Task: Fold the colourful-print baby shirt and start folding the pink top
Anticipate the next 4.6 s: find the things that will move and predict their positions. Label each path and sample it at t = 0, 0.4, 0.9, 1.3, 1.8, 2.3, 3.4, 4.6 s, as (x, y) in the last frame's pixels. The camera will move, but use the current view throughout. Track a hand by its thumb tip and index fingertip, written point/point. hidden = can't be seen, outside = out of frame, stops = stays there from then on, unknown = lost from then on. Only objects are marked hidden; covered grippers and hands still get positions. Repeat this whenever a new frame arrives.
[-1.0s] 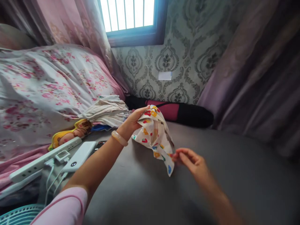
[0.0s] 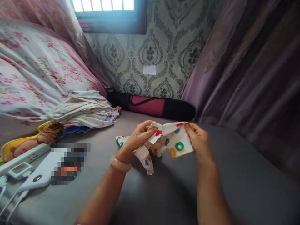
white colourful-print baby shirt: (162, 142) (186, 155) (166, 156) (177, 151) (184, 152) (179, 152) (188, 142) (179, 127)
left hand: (159, 129)/(159, 128) (168, 135)/(169, 138) (172, 136)/(168, 136) (164, 134)/(163, 140) (173, 148)/(172, 142) (159, 130)/(158, 132) (160, 83)/(157, 85) (167, 89)/(164, 92)
right hand: (185, 123)/(181, 125) (219, 153)/(218, 156) (172, 139)/(167, 137) (192, 128)/(191, 128) (203, 127)/(204, 128) (195, 136)/(192, 136) (212, 84)/(214, 88) (218, 83)/(215, 87)

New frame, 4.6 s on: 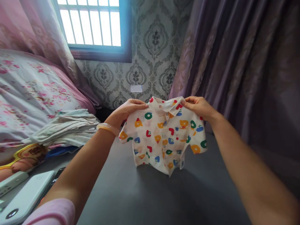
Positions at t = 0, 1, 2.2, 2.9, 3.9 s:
white colourful-print baby shirt: (160, 134) (158, 130) (160, 183) (154, 186) (156, 176)
left hand: (149, 107)/(148, 108) (143, 99)/(142, 99) unknown
right hand: (180, 101)/(180, 104) (177, 99)/(178, 100) (184, 120)/(181, 122) (166, 146)/(166, 147) (180, 149)/(184, 153)

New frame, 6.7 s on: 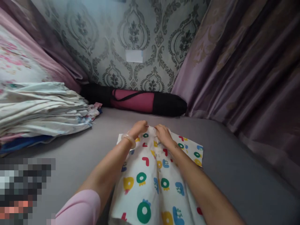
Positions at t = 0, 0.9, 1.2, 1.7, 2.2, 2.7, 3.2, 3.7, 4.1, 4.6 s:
white colourful-print baby shirt: (157, 167) (152, 166) (153, 167) (156, 168) (156, 168) (156, 168) (157, 171) (158, 174) stops
left hand: (148, 128)/(148, 128) (122, 131)/(120, 132) (120, 130)/(120, 130) (153, 132)/(152, 127) (149, 143)/(150, 130) (109, 195)/(112, 172) (108, 207)/(111, 188) (100, 212)/(109, 192) outside/(120, 210) outside
right hand: (158, 129)/(154, 129) (146, 133)/(146, 128) (143, 134)/(145, 128) (163, 126)/(169, 123) (160, 128)/(164, 125) (200, 167)/(196, 163) outside/(205, 199) outside/(205, 203) outside/(180, 222) outside

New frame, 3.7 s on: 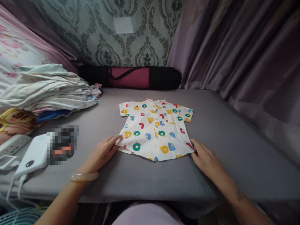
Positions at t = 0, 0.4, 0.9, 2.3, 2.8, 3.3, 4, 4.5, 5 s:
left hand: (118, 146)/(123, 138) (125, 151)/(131, 143) (154, 157)/(155, 159) (147, 122)/(146, 115) (148, 122)/(145, 116) (144, 122)/(140, 115) (144, 122)/(140, 115) (144, 128)/(138, 117) (141, 140)/(142, 123)
right hand: (194, 152)/(189, 140) (185, 157)/(170, 147) (166, 152)/(163, 153) (160, 117)/(161, 110) (158, 108)/(158, 106) (158, 103)/(163, 100) (134, 103)/(135, 98) (130, 102)/(131, 98) (172, 123)/(171, 117)

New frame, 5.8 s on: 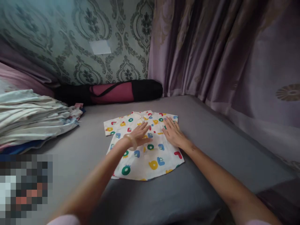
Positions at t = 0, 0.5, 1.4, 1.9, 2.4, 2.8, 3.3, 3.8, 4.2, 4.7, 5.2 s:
white colourful-print baby shirt: (144, 144) (144, 144) (142, 146) (141, 148) (140, 147) (137, 146) stops
left hand: (149, 141)/(149, 127) (166, 120)/(164, 120) (172, 115)/(172, 115) (153, 110)/(151, 112) (146, 119)/(141, 115) (155, 136)/(156, 132) (166, 179)/(170, 164) (167, 180)/(170, 167) (161, 176)/(165, 165) (108, 147)/(106, 147) (111, 151)/(108, 154)
right hand: (163, 131)/(163, 121) (175, 146)/(179, 151) (177, 155)/(180, 147) (169, 159)/(165, 155) (170, 165)/(160, 162) (164, 138)/(159, 137) (147, 116)/(151, 112) (142, 118)/(144, 112) (141, 118)/(143, 114) (152, 131)/(152, 123) (157, 161)/(153, 146)

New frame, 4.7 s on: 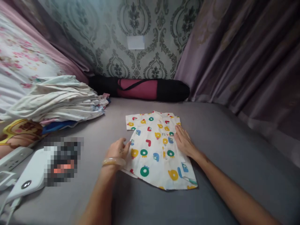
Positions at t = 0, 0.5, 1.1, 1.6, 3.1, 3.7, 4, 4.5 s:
white colourful-print baby shirt: (158, 149) (158, 149) (157, 151) (158, 146) (166, 151) (163, 150) stops
left hand: (129, 142)/(126, 141) (131, 147)/(128, 149) (133, 149)/(128, 150) (130, 150)/(128, 151) (155, 167)/(156, 161) (148, 146)/(148, 150) (148, 146)/(147, 150) (151, 155)/(151, 156)
right hand: (174, 136)/(174, 127) (179, 172)/(176, 154) (147, 131)/(147, 136) (124, 120)/(127, 116) (167, 122)/(171, 115) (149, 118)/(151, 113) (149, 116)/(152, 112) (153, 116)/(156, 112)

